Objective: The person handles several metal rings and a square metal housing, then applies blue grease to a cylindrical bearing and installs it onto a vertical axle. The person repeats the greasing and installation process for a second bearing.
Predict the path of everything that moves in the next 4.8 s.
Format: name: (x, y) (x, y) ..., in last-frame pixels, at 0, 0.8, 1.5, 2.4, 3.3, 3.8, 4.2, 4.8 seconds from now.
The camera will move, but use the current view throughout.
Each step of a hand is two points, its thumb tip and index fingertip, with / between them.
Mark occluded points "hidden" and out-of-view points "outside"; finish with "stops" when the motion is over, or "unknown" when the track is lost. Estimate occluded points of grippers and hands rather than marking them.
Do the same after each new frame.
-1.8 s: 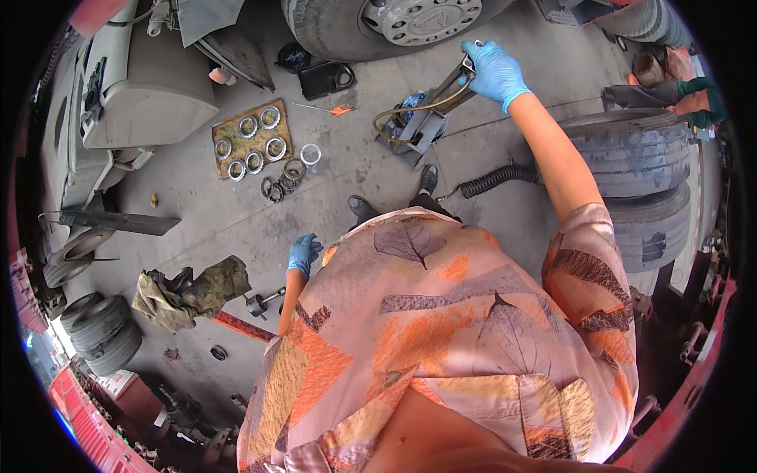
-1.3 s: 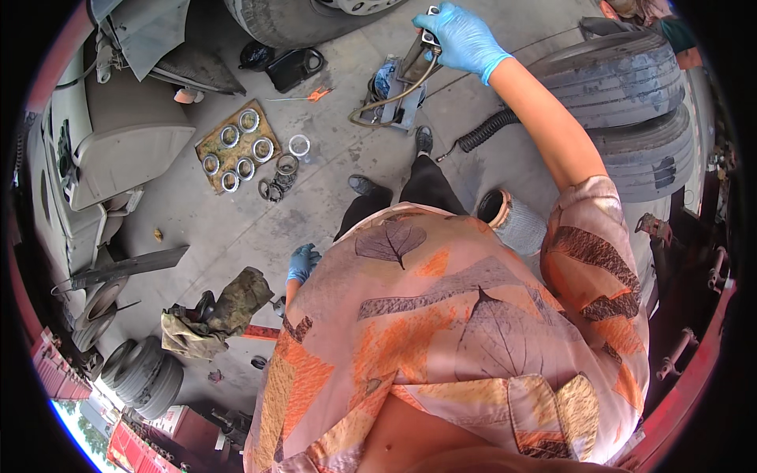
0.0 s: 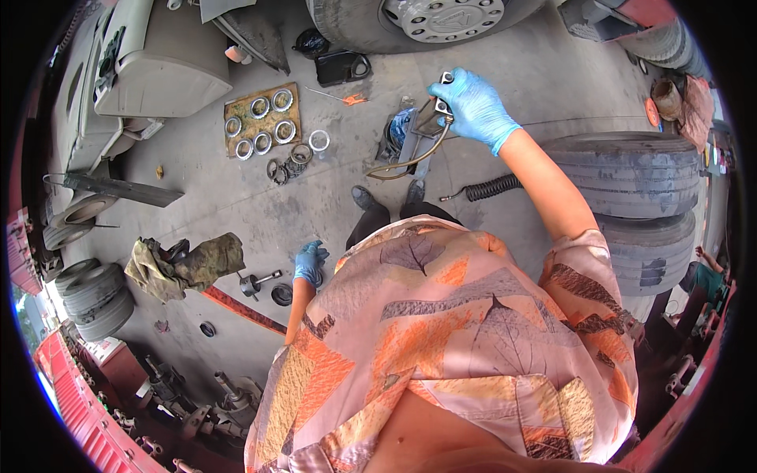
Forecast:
pneumatic grease press with square metal cylinder: (420, 130) (435, 129) (414, 147) (419, 126) (414, 99) (388, 103) (356, 116) (321, 169)
left hand: (317, 242)/(321, 240) (438, 85)/(431, 80) (419, 104)/(415, 105) (419, 106)/(411, 88) (420, 31)/(414, 26) (402, 29)/(403, 25) (356, 43)/(364, 40) (320, 134)/(330, 120)
right hand: (450, 110)/(438, 93) (473, 74)/(467, 70) (434, 84)/(430, 90) (433, 58)/(425, 65) (435, 3)/(427, 6) (433, 4)/(424, 8) (412, 22)/(403, 26) (369, 116)/(362, 110)

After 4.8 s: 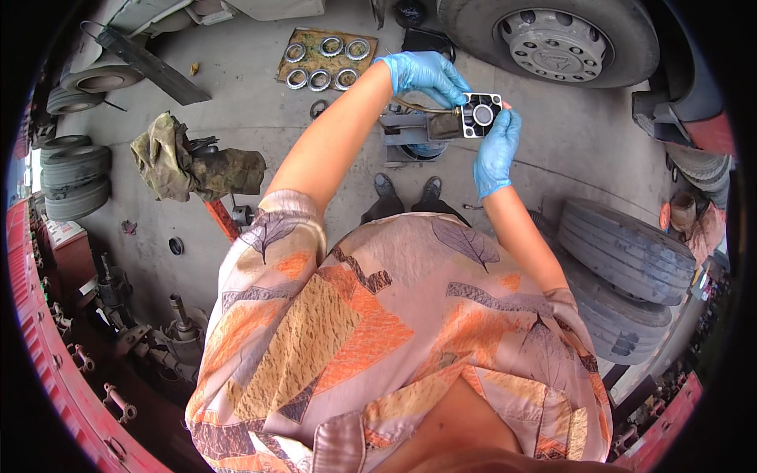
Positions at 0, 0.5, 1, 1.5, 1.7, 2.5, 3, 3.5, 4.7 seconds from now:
pneumatic grease press with square metal cylinder: (435, 127) (448, 135) (476, 131) (485, 121) (492, 123) (499, 135) (487, 208) (491, 235) (503, 266)
left hand: (461, 96)/(468, 89) (460, 105)/(450, 97) (473, 138)/(496, 98) (475, 134)/(478, 107) (488, 131)/(487, 104) (494, 142)/(473, 127) (472, 225)/(449, 234) (468, 235)/(445, 247) (531, 241)/(527, 251)
right hand: (505, 106)/(498, 97) (479, 105)/(480, 101) (499, 109)/(483, 113) (513, 85)/(509, 93) (510, 78)/(508, 86) (485, 70)/(490, 75) (475, 92)/(480, 95) (466, 151)/(470, 153) (471, 284)/(450, 287)

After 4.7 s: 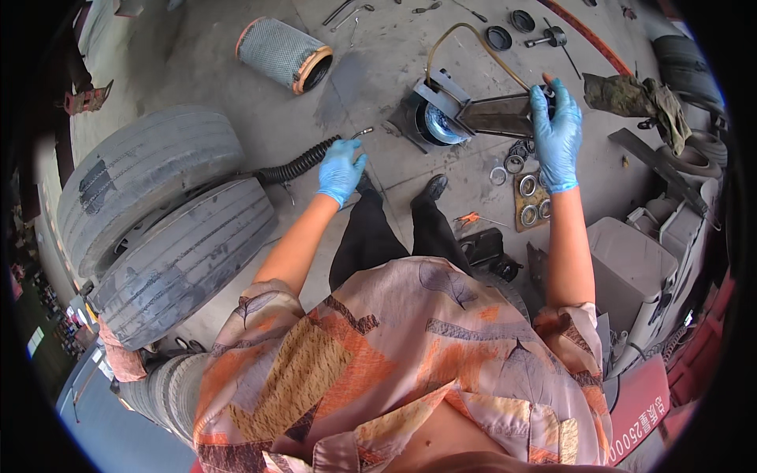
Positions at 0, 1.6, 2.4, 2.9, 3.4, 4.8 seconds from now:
pneumatic grease press with square metal cylinder: (464, 116) hidden (445, 108) (461, 122) (423, 116) (396, 111)
black coiled air hose: (296, 167) (308, 158) (266, 151) (320, 162) (279, 151) (292, 124)
left hand: (363, 157)/(358, 142) (370, 133)/(369, 130) (321, 123)/(310, 106) (330, 118)/(328, 105) (334, 137)/(331, 131) (362, 131)/(358, 132)

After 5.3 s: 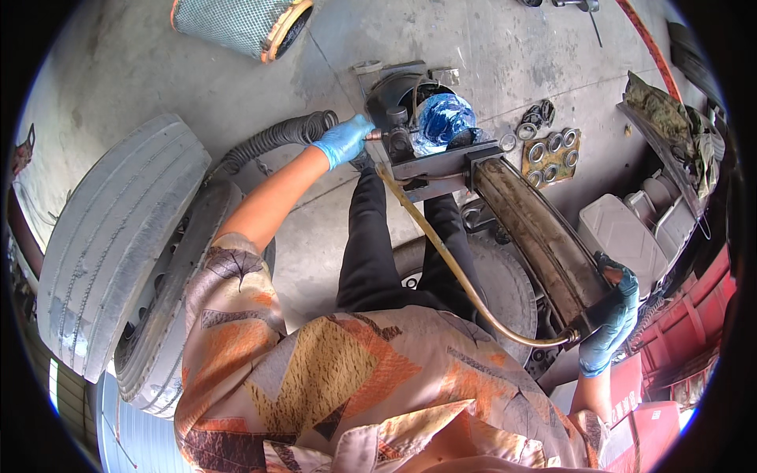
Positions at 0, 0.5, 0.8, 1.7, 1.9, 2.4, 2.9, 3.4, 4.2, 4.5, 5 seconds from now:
pneumatic grease press with square metal cylinder: (473, 173) (471, 176) (475, 179) (461, 171) (463, 171) (464, 170) (465, 167) (474, 172) (565, 307) (527, 303) (527, 282)
black coiled air hose: (282, 134) (271, 146) (277, 153) (278, 129) (278, 129) (277, 130) (279, 133) (275, 143) (372, 145) stops
left hand: (366, 141)/(370, 131) (366, 146)/(362, 138) (361, 140)/(356, 136) (377, 142)/(366, 138) (378, 141)/(366, 138) (382, 142)/(368, 138) (384, 143)/(367, 141) (378, 151)/(375, 130) (532, 339)/(542, 336) (511, 321)/(509, 289) (567, 288)/(553, 238)
right hand: (619, 307)/(612, 271) (622, 303)/(613, 266) (634, 292)/(625, 248) (623, 299)/(619, 284) (622, 300)/(617, 288) (619, 299)/(618, 285) (623, 295)/(619, 281) (631, 288)/(615, 265) (610, 278)/(596, 228) (570, 298)/(583, 268) (572, 270)/(574, 245)

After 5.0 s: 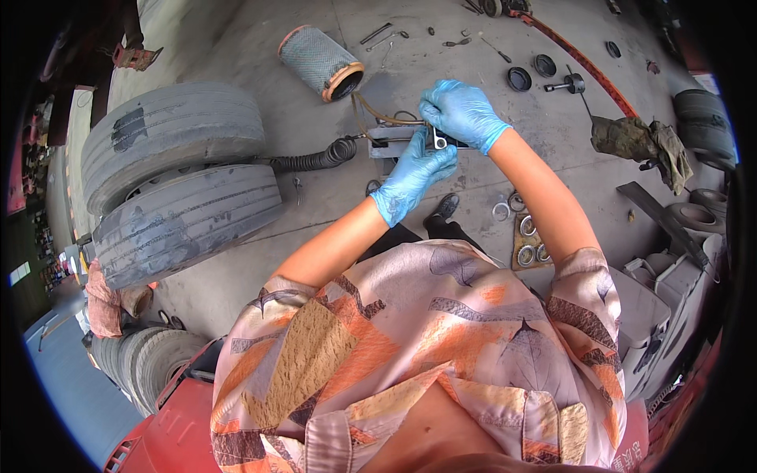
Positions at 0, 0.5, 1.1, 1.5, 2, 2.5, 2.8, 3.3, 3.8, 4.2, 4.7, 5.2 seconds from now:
pneumatic grease press with square metal cylinder: (414, 140) (432, 131) (463, 137) (471, 142) (458, 128) (471, 133) (468, 137) (449, 148) (430, 108) (430, 98) (401, 97) (401, 97)
left hand: (451, 149)/(441, 129) (501, 151)/(496, 131) (517, 122)/(520, 117) (513, 129)/(518, 123) (486, 98)/(496, 94) (495, 104)/(493, 97) (489, 128)/(485, 123) (472, 199)/(471, 186) (468, 98)/(470, 97) (471, 70)/(464, 58) (545, 262)/(590, 234) (567, 221)/(568, 208)
right hand: (428, 107)/(433, 104) (499, 112)/(502, 114) (530, 95)/(529, 105) (523, 96)/(523, 105) (514, 81)/(510, 93) (524, 85)/(517, 97) (518, 106)/(512, 118) (502, 174)/(501, 170) (514, 99)/(505, 102) (588, 179)/(565, 145) (579, 206)/(570, 170) (573, 215)/(561, 191)

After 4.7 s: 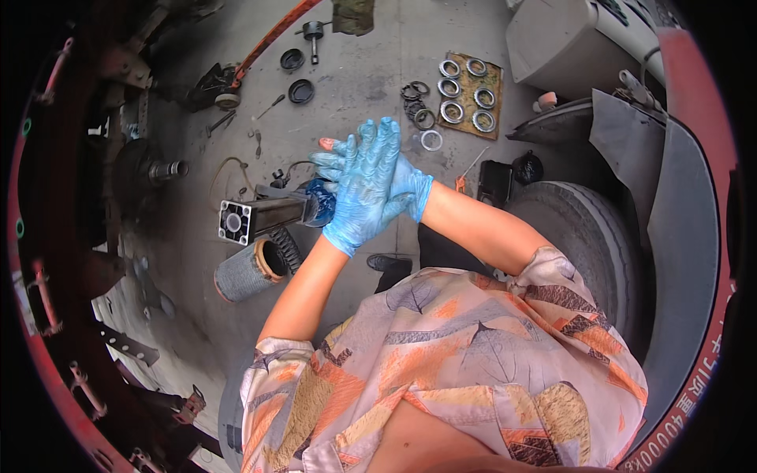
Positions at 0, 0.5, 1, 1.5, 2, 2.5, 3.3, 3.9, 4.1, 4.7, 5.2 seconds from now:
silver tapered roller bearing: (450, 88) (450, 88) (450, 88) (450, 88) (450, 88) (450, 88) (450, 88) (446, 91) (448, 89) (451, 78) (404, 98)
left hand: (416, 196)/(390, 130) (384, 146)/(379, 130) (428, 130)/(422, 115) (397, 73)/(414, 81) (403, 72)/(411, 75) (415, 64)/(433, 66) (425, 85)/(431, 94) (424, 86)/(426, 90) (425, 93)/(428, 95) (405, 114)/(409, 116) (387, 217)/(392, 216)
right hand: (366, 131)/(323, 143) (382, 133)/(353, 145) (385, 127)/(373, 131) (416, 84)/(406, 81) (419, 77)/(412, 74) (415, 71)/(411, 61) (451, 96)/(455, 98) (441, 99)/(442, 98) (446, 89)/(447, 92) (463, 70)/(458, 71) (408, 100)/(404, 100)

